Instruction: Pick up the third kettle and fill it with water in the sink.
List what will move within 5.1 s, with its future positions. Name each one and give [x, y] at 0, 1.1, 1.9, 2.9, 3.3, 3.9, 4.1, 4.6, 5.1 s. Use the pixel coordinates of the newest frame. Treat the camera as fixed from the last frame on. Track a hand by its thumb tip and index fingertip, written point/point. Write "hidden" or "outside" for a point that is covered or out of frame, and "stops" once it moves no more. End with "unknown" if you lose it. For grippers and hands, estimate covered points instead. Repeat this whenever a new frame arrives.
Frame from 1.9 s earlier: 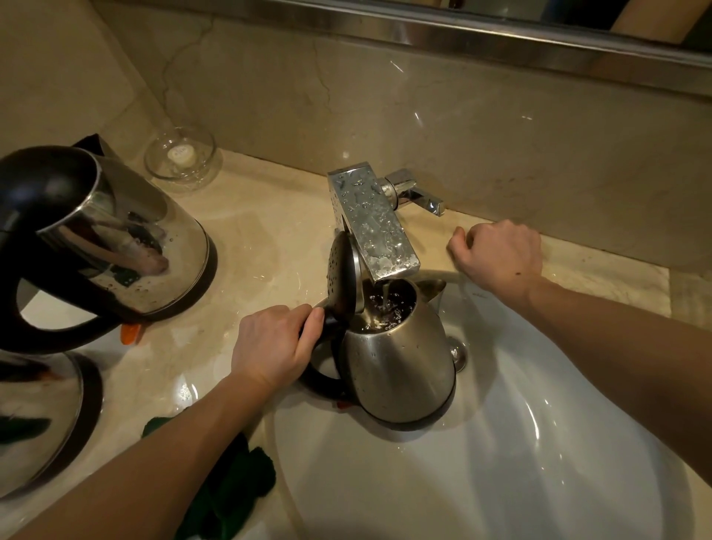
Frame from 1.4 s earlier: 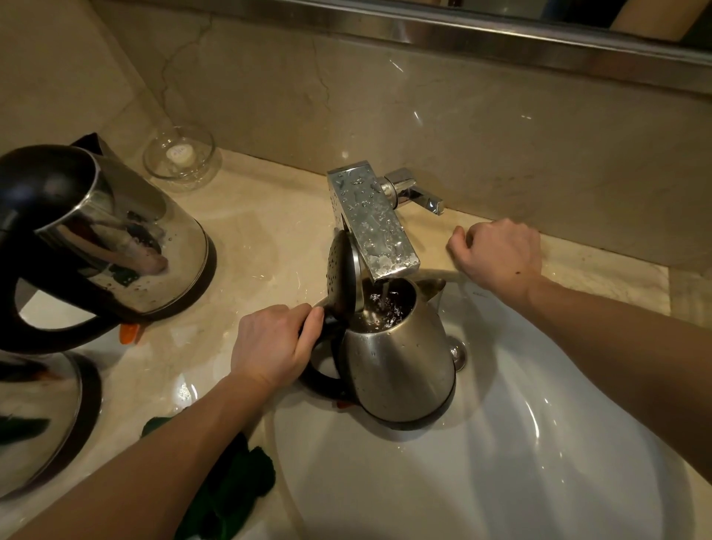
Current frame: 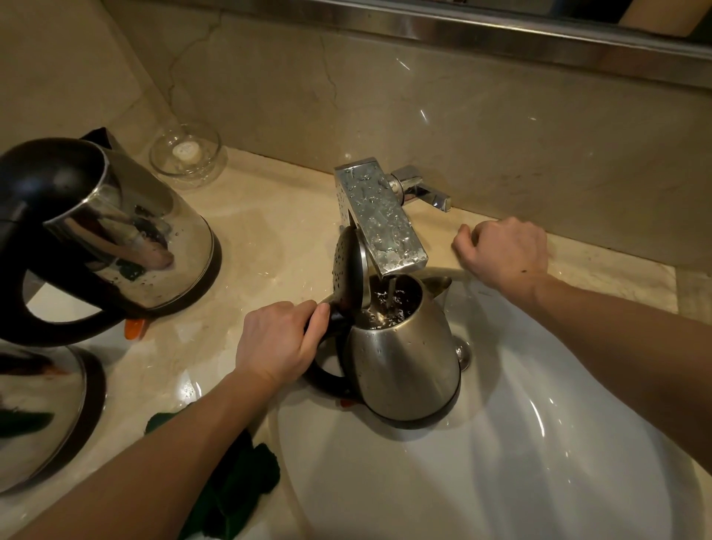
left hand: [320, 299]/[315, 329] [321, 299]/[313, 332] [321, 301]/[313, 330] [321, 302]/[312, 332] [321, 302]/[313, 332] [322, 302]/[313, 331] [322, 302]/[314, 330] [322, 302]/[315, 329] [351, 332]/[321, 319]
right hand: [465, 222]/[485, 255] [466, 223]/[483, 252] [465, 223]/[483, 253] [469, 221]/[483, 251] [466, 192]/[480, 234] [449, 147]/[463, 188] [443, 151]/[456, 198] [456, 211]/[440, 248] [444, 267]/[421, 281]

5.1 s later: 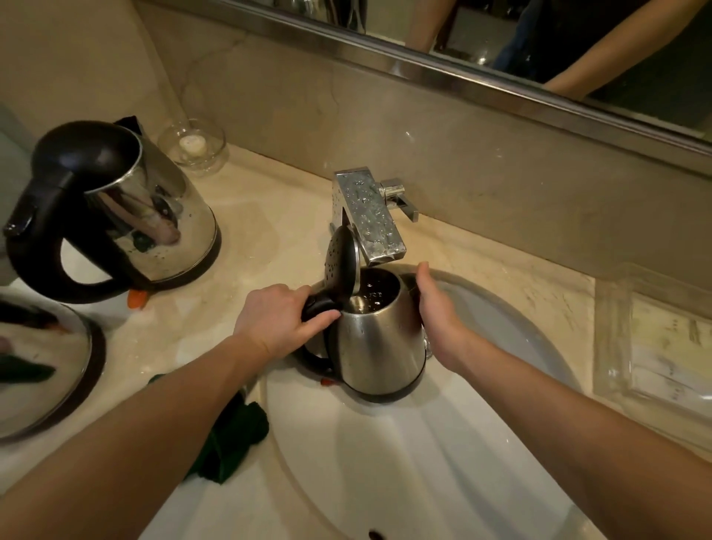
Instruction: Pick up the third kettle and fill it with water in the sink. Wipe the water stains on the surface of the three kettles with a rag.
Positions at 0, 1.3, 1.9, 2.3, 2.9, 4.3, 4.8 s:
brushed steel kettle with black lid: [373, 333] [377, 374] [135, 503] outside outside outside [18, 408]
dark green rag: [228, 434] [228, 434] [228, 434] [228, 434] [228, 434] [283, 396] [216, 401]
left hand: [339, 310]/[310, 302] [358, 372]/[325, 358] [119, 462]/outside outside outside outside [17, 413]/outside
right hand: [418, 263]/[397, 276] [445, 267]/[401, 298] [289, 130]/[313, 176] outside outside/[91, 215] [310, 323]/[288, 360] [243, 341]/[209, 380]

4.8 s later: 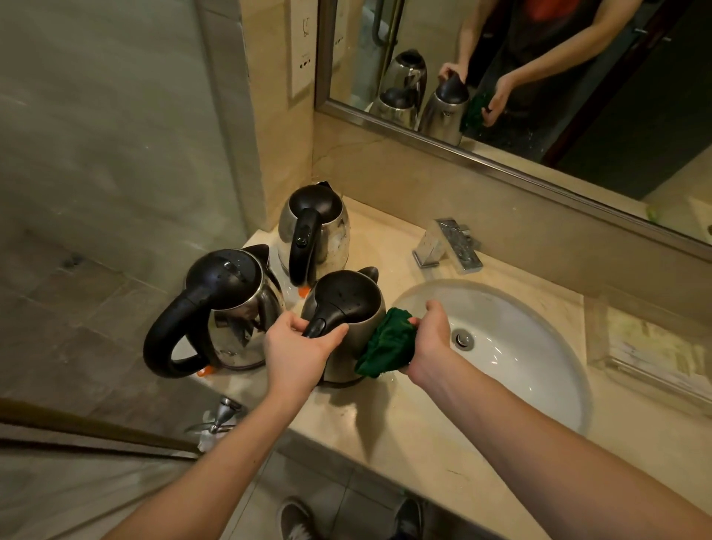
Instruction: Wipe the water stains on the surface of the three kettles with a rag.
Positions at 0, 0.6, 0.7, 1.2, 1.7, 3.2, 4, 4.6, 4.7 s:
dark green rag: [387, 344] [360, 374] [360, 374] [345, 369] [348, 355] [386, 336] [400, 340] [397, 342] [399, 334]
left hand: [343, 325]/[310, 334] [287, 301]/[312, 330] [287, 300]/[314, 332] [288, 293]/[311, 334] [284, 292]/[307, 319] [295, 290]/[306, 324] [309, 286]/[310, 321] [303, 291]/[307, 321] [299, 289]/[306, 321]
right hand: [422, 304]/[405, 323] [390, 332]/[376, 350] [391, 331]/[377, 350] [379, 321]/[356, 339] [382, 311]/[351, 329] [404, 276]/[381, 302] [423, 279]/[396, 305] [403, 276]/[387, 304] [408, 268]/[378, 299]

